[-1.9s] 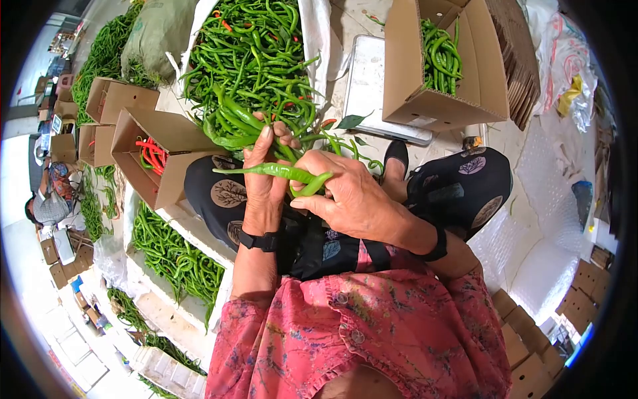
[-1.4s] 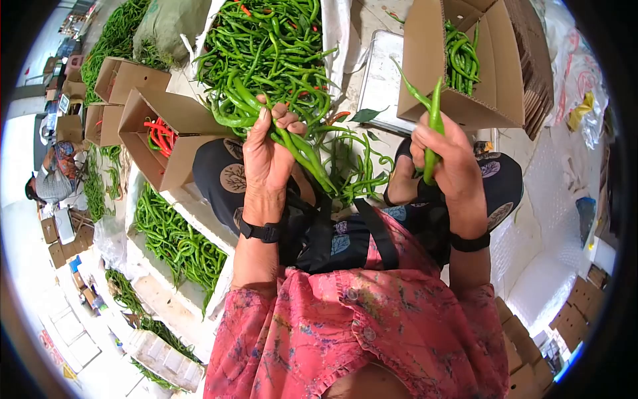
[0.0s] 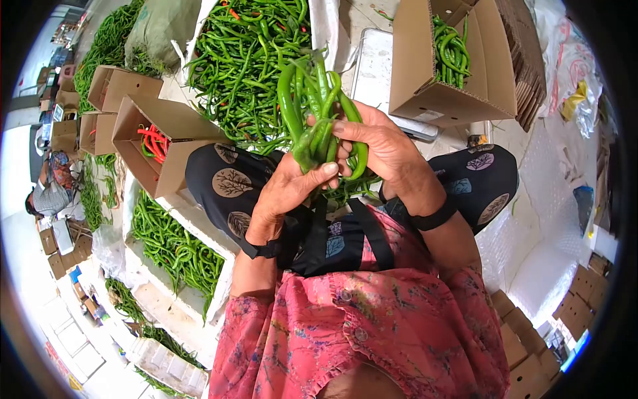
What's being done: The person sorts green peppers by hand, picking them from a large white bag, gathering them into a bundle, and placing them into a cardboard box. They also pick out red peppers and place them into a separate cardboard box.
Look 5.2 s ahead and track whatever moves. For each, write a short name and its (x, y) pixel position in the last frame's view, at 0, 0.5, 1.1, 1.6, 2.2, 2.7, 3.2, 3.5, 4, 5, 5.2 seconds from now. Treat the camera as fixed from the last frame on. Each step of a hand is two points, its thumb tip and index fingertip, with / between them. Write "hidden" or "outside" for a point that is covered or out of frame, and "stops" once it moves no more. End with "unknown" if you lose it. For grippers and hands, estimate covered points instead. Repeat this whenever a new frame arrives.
bunch of green peppers: (309, 118) (305, 117) (294, 125) (338, 126) (292, 140) (282, 127) (208, 144) (146, 227) hidden hidden hidden
bunch of green peppers: (357, 140) (368, 124) (397, 142) (389, 85) (462, 56) (351, 148) (440, 85) (521, 46) hidden hidden hidden
bunch of green peppers: hidden hidden hidden hidden hidden hidden hidden hidden hidden (239, 123) (255, 110)
left hand: (336, 163)/(343, 151) (331, 153)/(328, 135) (312, 155)/(308, 134) (316, 161)/(324, 119) (302, 139)/(316, 112) (277, 115)/(279, 87) (224, 148)/(231, 114) (155, 237)/(145, 227) (202, 138)/(202, 124) (233, 116)/(238, 114) (242, 97)/(251, 97)
right hand: (338, 125)/(319, 116) (357, 117)/(342, 101) (376, 148)/(376, 146) (359, 93)/(361, 85) (460, 24)/(442, 22) (330, 153)/(328, 138) (438, 81)/(425, 72) (526, 18)/(515, 12) (339, 153)/(332, 153) (294, 97)/(302, 79) (286, 85)/(288, 61)

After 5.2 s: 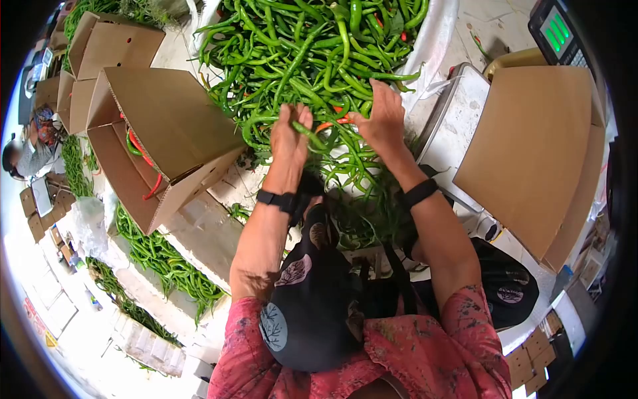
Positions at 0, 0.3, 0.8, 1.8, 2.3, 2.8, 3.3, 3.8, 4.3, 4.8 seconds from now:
bunch of green peppers: (297, 128) (320, 98) (311, 114) (155, 75) (131, 348) (392, 385) (406, 308) (414, 311) (422, 293) (419, 271)
bunch of green peppers: hidden hidden hidden hidden hidden (495, 349) (452, 321) (490, 308) (525, 305) hidden
left hand: (282, 104)/(294, 104) (309, 80)/(304, 89) (299, 99)/(300, 96) (126, 70)/(129, 43) unknown
right hand: (355, 112)/(373, 82) (328, 119)/(336, 92) (330, 118)/(331, 113) (377, 174)/(367, 155) (469, 209)/(450, 164) (515, 350)/(501, 334) (437, 340)/(449, 311) (497, 310)/(486, 295) (525, 312)/(525, 290) unknown

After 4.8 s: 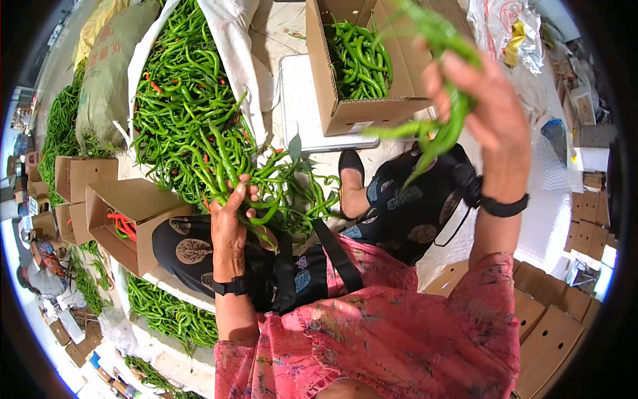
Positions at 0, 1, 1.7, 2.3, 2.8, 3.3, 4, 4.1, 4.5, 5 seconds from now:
bunch of green peppers: (234, 180) (249, 200) (242, 206) (241, 207) (233, 209) (232, 210) (270, 186) (273, 180) (263, 174) (275, 175)
bunch of green peppers: hidden (284, 160) (269, 173) (283, 178) (290, 189) (290, 197) (278, 175) (279, 173) (281, 169) (292, 171)
left hand: (242, 184)/(246, 177) (274, 204)/(279, 180) (221, 185)/(251, 167) (219, 191)/(254, 168) (223, 193)/(235, 171) (221, 194)/(236, 173) (280, 200)/(264, 176) (285, 205)/(260, 175) (262, 182)/(264, 173) (290, 204)/(292, 197)
right hand: (454, 61)/(420, 47) (281, 161)/(269, 171) (269, 197)/(267, 194) (279, 204)/(277, 188) (294, 221)/(298, 197) (280, 215)/(279, 206) (270, 190)/(267, 188) (268, 194)/(266, 192) (271, 184)/(265, 180) (277, 159)/(270, 160)

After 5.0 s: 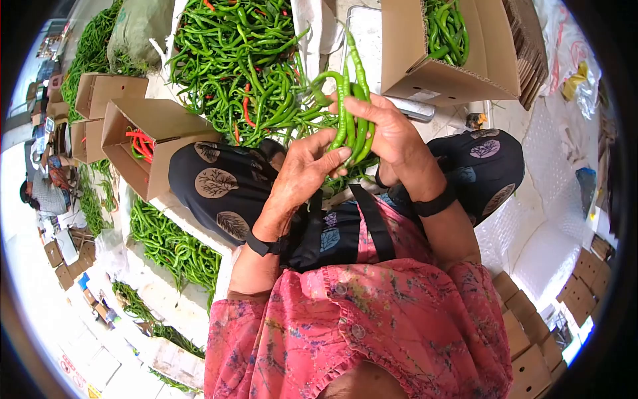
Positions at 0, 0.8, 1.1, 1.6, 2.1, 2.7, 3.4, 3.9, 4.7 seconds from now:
bunch of green peppers: hidden hidden hidden hidden hidden (301, 110) (309, 111) (301, 93) (260, 109)
left hand: (349, 151)/(350, 145) (242, 122)/(248, 118) (284, 94)/(279, 92) (292, 140)/(295, 119) (270, 109)/(273, 85) (297, 123)/(291, 111) (310, 124)/(306, 116) (292, 105)/(297, 94) (246, 119)/(249, 104)
right hand: (350, 97)/(337, 97) (403, 100)/(408, 91) (344, 113)/(345, 118) (355, 137)/(360, 139) (341, 136)/(347, 136) (330, 146)/(333, 145) (318, 146)/(318, 135) (314, 84)/(317, 81) (337, 154)/(330, 152)

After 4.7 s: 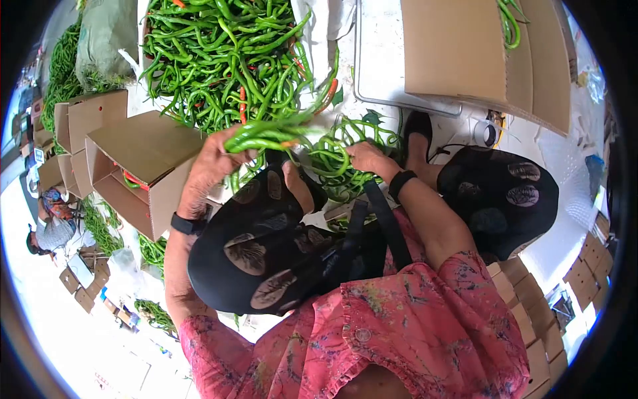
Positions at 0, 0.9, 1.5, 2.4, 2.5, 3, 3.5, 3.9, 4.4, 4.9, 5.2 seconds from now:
bunch of green peppers: (267, 138) (137, 249) (161, 227) (271, 201) (271, 202) (294, 208) (295, 211) (300, 213) (333, 205) (331, 196) (337, 220)
bunch of green peppers: hidden hidden hidden (331, 237) (349, 237) (414, 218) (426, 252) (419, 263) hidden hidden hidden
left hand: (252, 155)/(252, 133) (137, 267)/(136, 230) (164, 237)/(158, 202) (295, 213)/(288, 187) (293, 226)/(285, 193) (276, 217)/(298, 209) (305, 230)/(301, 191) (313, 236)/(314, 199) (342, 225)/(336, 194) (338, 232)/(341, 204) (334, 248)/(360, 213)
right hand: (355, 159)/(346, 154) (333, 152)/(340, 148) (333, 169)/(340, 158) (356, 232)/(349, 220) (358, 244)/(348, 228) (420, 216)/(395, 207) (421, 245)/(407, 234) (425, 281)/(404, 254) unknown

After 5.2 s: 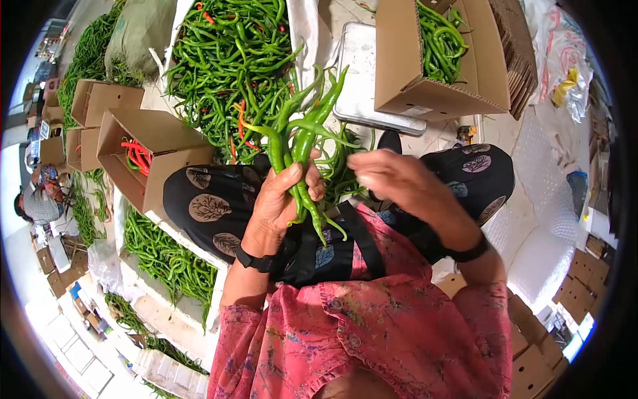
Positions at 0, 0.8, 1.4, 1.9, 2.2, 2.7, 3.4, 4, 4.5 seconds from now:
bunch of green peppers: (297, 150) (268, 159) (271, 155) (283, 159) (292, 154) (273, 160) (287, 170) (301, 151) (278, 157)
bunch of green peppers: hidden (343, 138) (354, 151) (343, 147) (332, 147) (362, 155) (369, 159) (337, 150) (344, 152)
left hand: (292, 166)/(316, 153) (272, 167)/(286, 154) (269, 161)/(286, 139) (303, 174)/(300, 148) (317, 178)/(309, 154) (274, 163)/(287, 153) (287, 168)/(307, 153) (318, 162)/(317, 135) (279, 155)/(282, 142)
right hand: (367, 179)/(358, 159) (348, 139)/(329, 137) (366, 133)/(341, 132) (337, 157)/(328, 153) (312, 163)/(314, 154) (369, 131)/(349, 141) (365, 145)/(356, 143) (326, 152)/(310, 138) (335, 154)/(322, 149)

